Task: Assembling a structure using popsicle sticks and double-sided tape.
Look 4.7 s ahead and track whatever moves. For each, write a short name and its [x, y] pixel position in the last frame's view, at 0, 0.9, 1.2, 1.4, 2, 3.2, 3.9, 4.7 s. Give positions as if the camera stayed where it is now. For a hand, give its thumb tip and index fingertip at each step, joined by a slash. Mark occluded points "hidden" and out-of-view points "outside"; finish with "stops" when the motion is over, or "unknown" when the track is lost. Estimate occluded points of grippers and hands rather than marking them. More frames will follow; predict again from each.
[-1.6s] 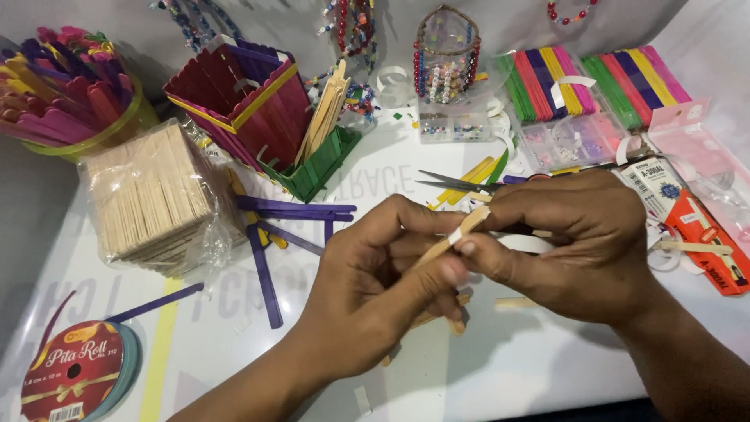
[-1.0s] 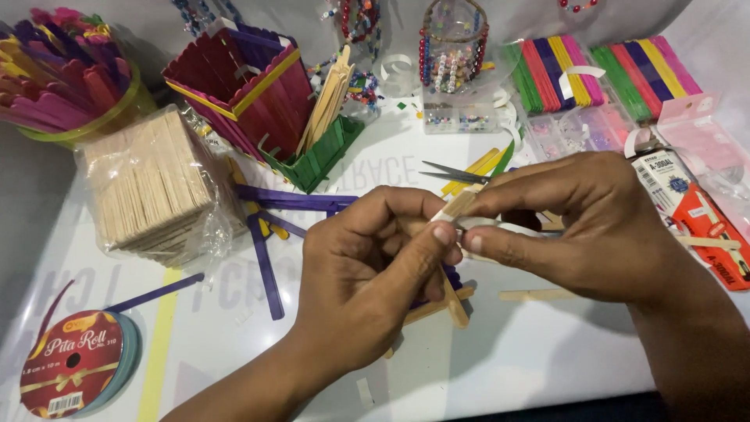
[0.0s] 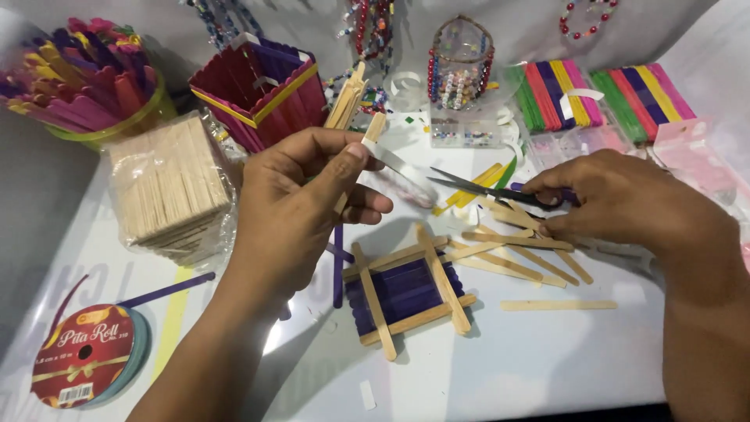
plain wooden popsicle stick: [357, 162] [352, 159] [356, 159] [355, 158] [358, 155] [446, 235] [348, 153] [352, 143]
double-sided tape roll: [405, 182] [377, 183] [393, 186] [394, 180] [384, 179] [425, 287] [372, 214] [392, 150]
black-handled scissors: [504, 193] [501, 197] [495, 197] [500, 176] [534, 108] [444, 207] [521, 111] [422, 235]
left hand: [363, 150]/[371, 156] [354, 147]/[365, 153] [357, 149]/[370, 153] [356, 146]/[367, 148] [358, 146]/[367, 150] [438, 235]/[443, 243] [349, 131]/[353, 140] [349, 134]/[349, 150]
right hand: [545, 229]/[530, 192] [544, 225]/[529, 201] [547, 194]/[523, 196] [543, 178]/[526, 156] [605, 88]/[596, 91] [477, 287]/[449, 253] [508, 117]/[485, 119] [474, 286]/[409, 291]

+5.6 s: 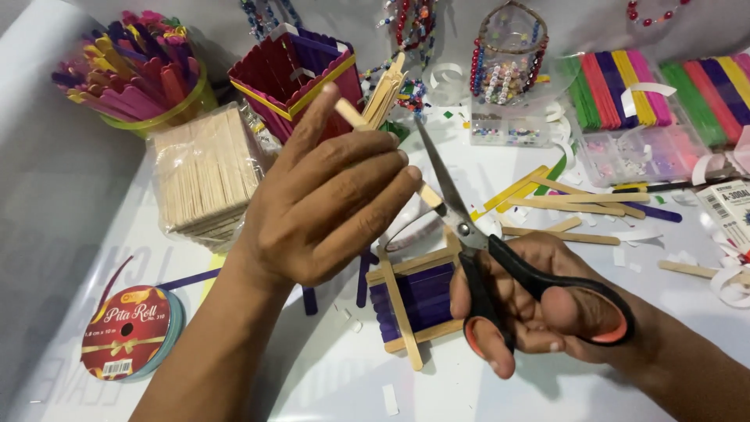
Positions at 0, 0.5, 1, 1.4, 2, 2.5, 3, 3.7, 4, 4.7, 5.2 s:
plain wooden popsicle stick: [389, 155] [407, 147] [415, 150] [419, 149] [415, 161] [418, 155] [401, 168] [382, 195] [397, 203] [407, 199] [414, 201]
double-sided tape roll: [412, 229] [436, 226] [445, 225] [452, 216] [457, 211] [441, 229] [427, 244] [422, 217] [428, 200] [433, 205] [435, 209]
black-handled scissors: [475, 240] [458, 250] [458, 249] [455, 254] [460, 256] [458, 253] [480, 273] [487, 256] [466, 272] [449, 257] [449, 266]
left hand: [406, 185]/[415, 174] [399, 229]/[430, 197] [416, 213]/[435, 197] [417, 212]/[436, 207] [419, 233]/[442, 206] [435, 214]/[441, 208] [433, 194]/[419, 182] [392, 159]/[396, 153] [403, 166]/[409, 159] [401, 162]/[399, 170] [404, 166]/[402, 171]
right hand: [563, 304]/[458, 312] [468, 356]/[434, 305] [480, 358]/[444, 317] [455, 362]/[445, 323] [486, 368]/[456, 331] [475, 359]/[454, 324] [650, 268]/[446, 375] [542, 349]/[445, 319] [485, 372]/[438, 340] [423, 360]/[438, 317] [411, 355]/[456, 329]

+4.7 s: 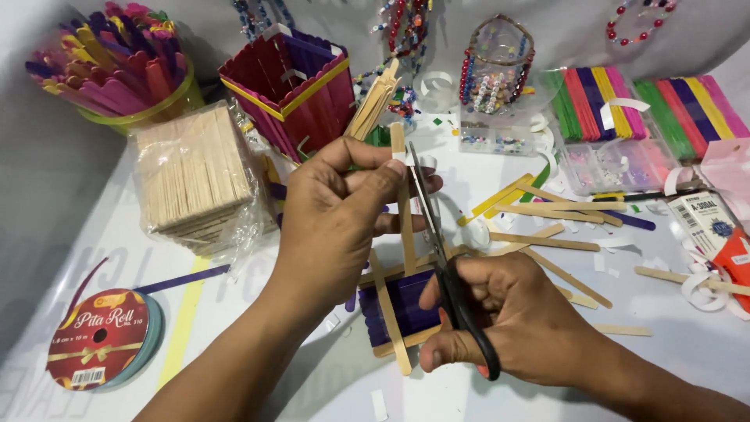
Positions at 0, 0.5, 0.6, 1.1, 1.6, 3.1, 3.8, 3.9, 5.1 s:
plain wooden popsicle stick: [403, 199] [412, 201] [411, 201] [410, 198] [420, 205] [383, 165] [384, 198] [378, 195] [435, 168]
double-sided tape roll: [429, 205] [432, 209] [433, 211] [437, 215] [448, 214] [430, 202] [449, 218] [445, 226] [564, 295]
black-handled scissors: [442, 258] [441, 266] [442, 266] [444, 264] [451, 255] [543, 228] [503, 194] stops
left hand: [398, 162]/[396, 170] [403, 166]/[400, 171] [404, 166]/[401, 171] [399, 166]/[391, 171] [421, 179]/[408, 184] [385, 170]/[388, 155] [446, 190]/[403, 187] [443, 190]/[399, 186] [446, 199]/[460, 151]
right hand: [416, 360]/[430, 317] [403, 355]/[447, 329] [406, 351]/[447, 328] [405, 340]/[453, 324] [412, 328]/[458, 319] [565, 285]/[585, 237] [450, 214]/[437, 152] [447, 196]/[445, 181] [520, 250]/[520, 260]

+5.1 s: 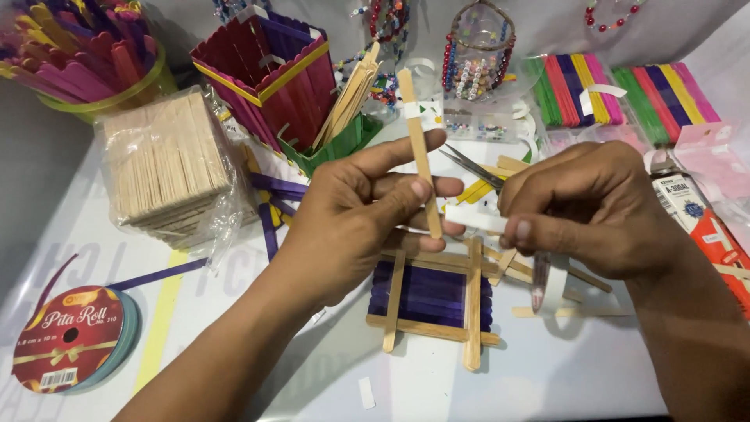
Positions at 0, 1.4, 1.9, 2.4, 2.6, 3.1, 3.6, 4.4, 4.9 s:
plain wooden popsicle stick: [420, 154] [460, 163] [457, 165] [451, 161] [461, 175] [453, 163] [456, 168] stops
left hand: [431, 185]/[444, 136] [439, 226]/[483, 195] [442, 235]/[478, 198] [419, 216]/[473, 199] [422, 229]/[480, 204] [433, 224]/[477, 195] [441, 231]/[477, 199] stops
right hand: [505, 234]/[506, 244] [496, 235]/[511, 251] [492, 236]/[513, 253] [493, 234]/[514, 251] [494, 239]/[522, 259] [497, 241]/[515, 260] [493, 237]/[514, 258] [492, 242]/[516, 260] [495, 237]/[516, 253]

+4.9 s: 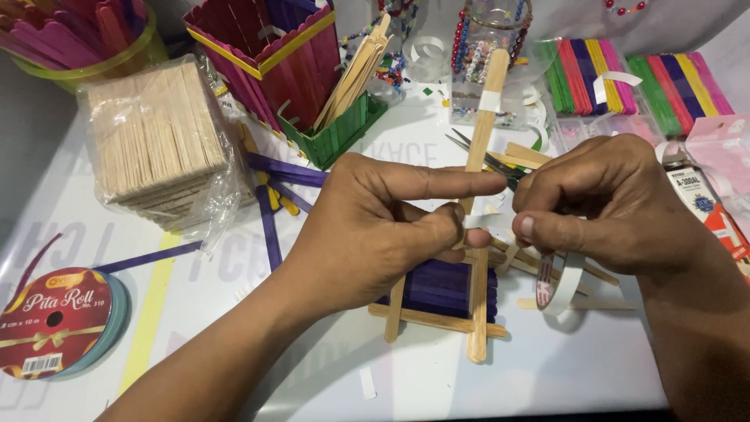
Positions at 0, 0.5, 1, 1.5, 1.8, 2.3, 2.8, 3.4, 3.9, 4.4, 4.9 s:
plain wooden popsicle stick: [477, 150] [485, 141] [481, 148] [487, 137] [492, 139] [498, 156] [488, 143] [485, 154] [480, 147] stops
double-sided tape roll: [559, 278] [540, 270] [545, 268] [545, 271] [533, 253] [549, 226] [527, 234] [522, 240] [512, 233] [526, 220] [522, 222]
left hand: [456, 222]/[499, 189] [465, 223]/[502, 183] [437, 212]/[504, 182] [452, 223]/[500, 176] [459, 220]/[499, 169] [472, 238]/[509, 185] [462, 214]/[515, 176] [490, 222]/[512, 179] [487, 218]/[506, 177] [469, 213]/[503, 170] [477, 215]/[505, 174]
right hand: [512, 225]/[532, 243] [494, 227]/[526, 246] [500, 222]/[521, 239] [499, 222]/[523, 239] [507, 217]/[505, 209] [515, 261]/[503, 182] [497, 235]/[499, 214] [500, 228]/[513, 237] [491, 218]/[498, 218] [490, 203]/[499, 203] [485, 213]/[498, 211]

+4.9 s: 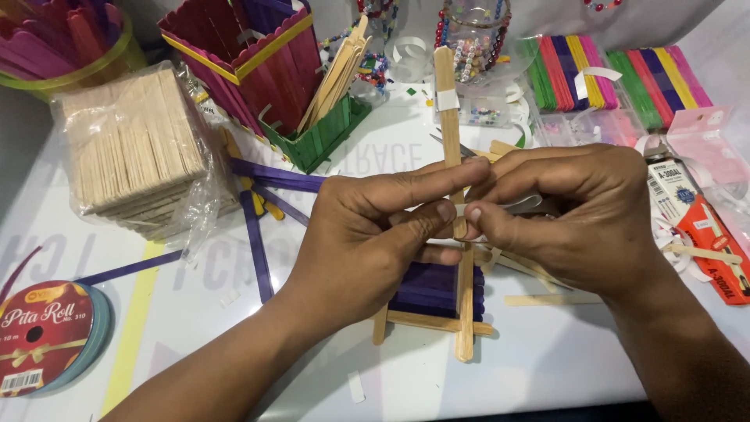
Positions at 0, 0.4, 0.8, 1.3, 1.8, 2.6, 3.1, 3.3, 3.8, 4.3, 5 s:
plain wooden popsicle stick: [452, 143] [458, 146] [470, 149] [494, 169] [477, 130] [508, 154] [589, 183] [491, 126] [454, 142] [455, 137] [452, 147]
double-sided tape roll: [502, 218] [505, 216] [512, 227] [515, 250] [514, 227] [516, 236] [512, 234] [511, 233] [508, 236] [507, 235] [500, 240]
left hand: [455, 212]/[480, 171] [466, 221]/[480, 182] [466, 234]/[486, 186] [476, 258]/[485, 180] [477, 230]/[478, 200] [474, 231]/[486, 208] [498, 258]/[522, 231] [473, 217]/[486, 191] [462, 202]/[473, 192] [470, 218]/[468, 176] [460, 224]/[459, 207]
right hand: [465, 210]/[478, 208] [460, 214]/[481, 211] [470, 230]/[481, 228] [482, 255]/[485, 248] [473, 217]/[482, 203] [479, 233]/[486, 213] [507, 227]/[513, 179] [485, 216]/[505, 198] [497, 199]/[500, 197] [481, 212]/[492, 193] [473, 223]/[487, 206]

